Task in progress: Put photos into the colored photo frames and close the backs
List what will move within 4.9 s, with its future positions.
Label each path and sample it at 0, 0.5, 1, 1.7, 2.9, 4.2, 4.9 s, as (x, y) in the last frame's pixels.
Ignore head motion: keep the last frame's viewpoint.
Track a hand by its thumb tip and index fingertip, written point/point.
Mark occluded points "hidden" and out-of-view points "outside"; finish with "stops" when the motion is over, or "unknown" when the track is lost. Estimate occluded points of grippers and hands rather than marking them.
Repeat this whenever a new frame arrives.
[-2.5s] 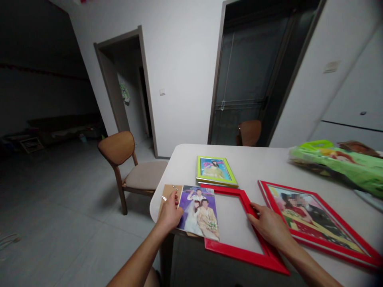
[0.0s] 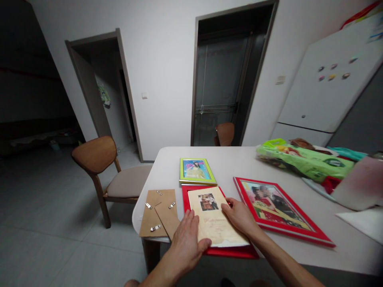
red photo frame: (215, 220) (215, 220) (215, 220) (215, 220) (211, 213) stops
brown frame backing board: (160, 213) (160, 213) (160, 213) (157, 213) (213, 212) (211, 210) (207, 211)
purple wedding photo with cream reverse: (215, 215) (215, 212) (210, 215) (277, 202) stops
right hand: (224, 203)/(222, 201) (224, 200)/(221, 197) (220, 209)/(223, 205) (177, 223)/(176, 213) (224, 220)/(218, 213) (214, 231)/(205, 231) (199, 203)/(195, 203)

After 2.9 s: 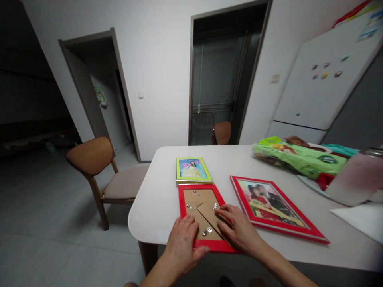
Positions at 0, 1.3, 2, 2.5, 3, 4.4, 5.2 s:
red photo frame: (205, 214) (206, 214) (205, 216) (206, 219) (215, 208) (272, 201) (272, 201)
brown frame backing board: (204, 213) (204, 213) (203, 214) (204, 218) (217, 207) hidden hidden
lime green photo frame: (193, 170) (193, 170) (193, 170) (193, 170) (193, 170) (195, 168) (203, 189)
left hand: (207, 250)/(200, 227) (209, 259)/(201, 235) (209, 259)/(200, 230) (211, 268)/(201, 229) (223, 246)/(224, 230) (201, 189)/(196, 187) (197, 209)/(194, 197)
right hand: (219, 220)/(214, 212) (209, 230)/(200, 231) (195, 203)/(191, 203) (199, 189)/(200, 192) (241, 207)/(235, 203) (212, 183)/(209, 174) (215, 187)/(213, 177)

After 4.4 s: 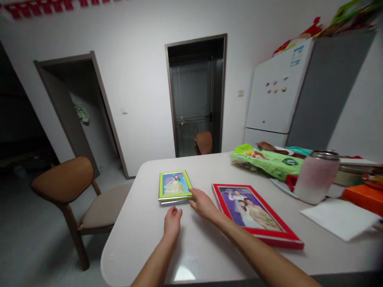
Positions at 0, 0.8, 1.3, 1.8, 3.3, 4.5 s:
lime green photo frame: (175, 185) (178, 213) (184, 247) (186, 246) (181, 248) (184, 254)
brown frame backing board: hidden hidden (176, 251) (179, 248) (175, 250) (148, 242)
left hand: (182, 209)/(179, 206) (172, 239)/(170, 223) outside/(210, 273) outside/(206, 271) (160, 257)/(159, 230) (147, 232)/(152, 230)
right hand: (193, 200)/(190, 190) (191, 209)/(191, 195) (202, 237)/(195, 220) (205, 238)/(198, 224) (173, 216)/(172, 216) (172, 243)/(169, 229)

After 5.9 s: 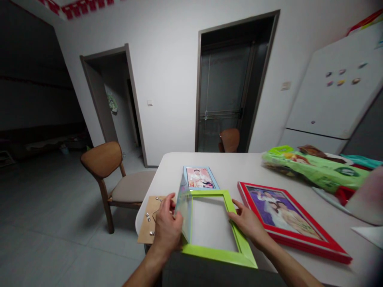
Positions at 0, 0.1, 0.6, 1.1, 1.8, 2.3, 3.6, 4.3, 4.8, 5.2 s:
brown frame backing board: (154, 219) (154, 219) (154, 219) (154, 219) (154, 219) (154, 219) (157, 219) (211, 219) stops
photo of woman in yellow gown: (184, 205) (180, 212) (184, 220) (184, 214) (222, 216) (216, 220) (217, 224) hidden hidden hidden
left hand: (177, 214)/(177, 197) (166, 217)/(165, 202) (163, 229)/(164, 214) (187, 244)/(191, 217) (196, 221)/(191, 206) (213, 254)/(206, 228) (149, 244)/(152, 224) (213, 251)/(207, 230) (217, 266)/(207, 236) (214, 264)/(206, 235)
right hand: (228, 211)/(231, 199) (231, 213)/(232, 201) (228, 214)/(228, 204) (192, 211)/(187, 205) (231, 207)/(223, 198) (225, 209)/(220, 205) (164, 240)/(163, 221) (230, 241)/(221, 226) (227, 217)/(223, 218) (229, 218)/(224, 217)

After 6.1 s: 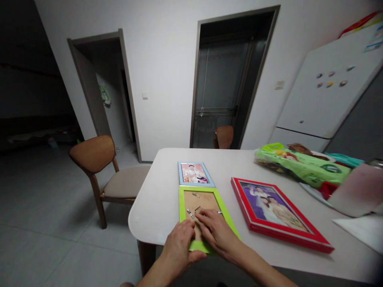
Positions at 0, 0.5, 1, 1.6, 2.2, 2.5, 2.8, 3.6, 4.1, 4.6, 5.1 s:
lime green photo frame: (205, 216) (204, 217) (205, 219) (205, 208) (265, 191) (279, 198) (274, 201) (275, 205) stops
photo of woman in yellow gown: hidden hidden hidden hidden (265, 190) (278, 197) (273, 200) (274, 204) stops
light blue photo frame: (195, 174) (195, 174) (195, 174) (195, 174) (195, 174) (195, 174) (195, 174) (195, 209) (191, 201) (194, 211) (196, 213)
pink portrait photo with cream reverse: (194, 174) (194, 174) (194, 174) (194, 174) (194, 174) (194, 174) (194, 174) (195, 207) hidden hidden hidden
brown frame backing board: hidden hidden hidden hidden hidden hidden hidden hidden (202, 204) (192, 211) (193, 211)
left hand: (208, 259)/(198, 231) (205, 261)/(197, 239) (201, 264)/(195, 236) (208, 243)/(209, 227) (252, 203)/(230, 186) (260, 216)/(252, 200) (244, 207)/(236, 194) (219, 258)/(219, 231) (188, 204)/(184, 188) (178, 234)/(173, 215) (186, 244)/(185, 221)
right hand: (202, 224)/(193, 219) (192, 216)/(190, 217) (195, 192)/(197, 194) (239, 206)/(232, 203) (285, 194)/(277, 185) (301, 198)/(297, 190) (297, 199)/(292, 191) (223, 217)/(219, 204) (210, 207)/(206, 193) (197, 223)/(189, 212) (190, 221)/(185, 215)

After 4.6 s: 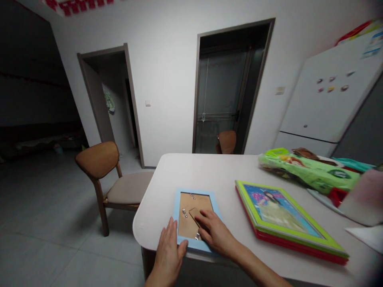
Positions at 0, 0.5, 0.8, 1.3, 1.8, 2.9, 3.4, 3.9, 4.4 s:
light blue photo frame: (199, 218) (201, 220) (201, 222) (202, 221) (203, 220) (205, 218) (208, 220) (209, 217) (210, 223)
pink portrait photo with cream reverse: hidden hidden hidden hidden hidden (203, 217) (207, 219) (195, 199) (176, 215)
brown frame backing board: (197, 217) (198, 217) (199, 218) (199, 218) (199, 217) (157, 215) (160, 217) (154, 216) (154, 216)
left hand: (183, 241)/(178, 222) (192, 252)/(190, 228) (193, 254)/(191, 234) (194, 254)/(191, 226) (196, 253)/(192, 229) (149, 213)/(146, 206) (153, 215)/(151, 204) (196, 218)/(201, 203) (161, 224)/(161, 216)
right hand: (202, 230)/(194, 218) (195, 228)/(190, 221) (214, 218)/(206, 214) (205, 206)/(201, 204) (199, 202)/(197, 195) (216, 215)/(215, 206) (226, 214)/(224, 201) (222, 210)/(224, 196) (227, 219)/(225, 208)

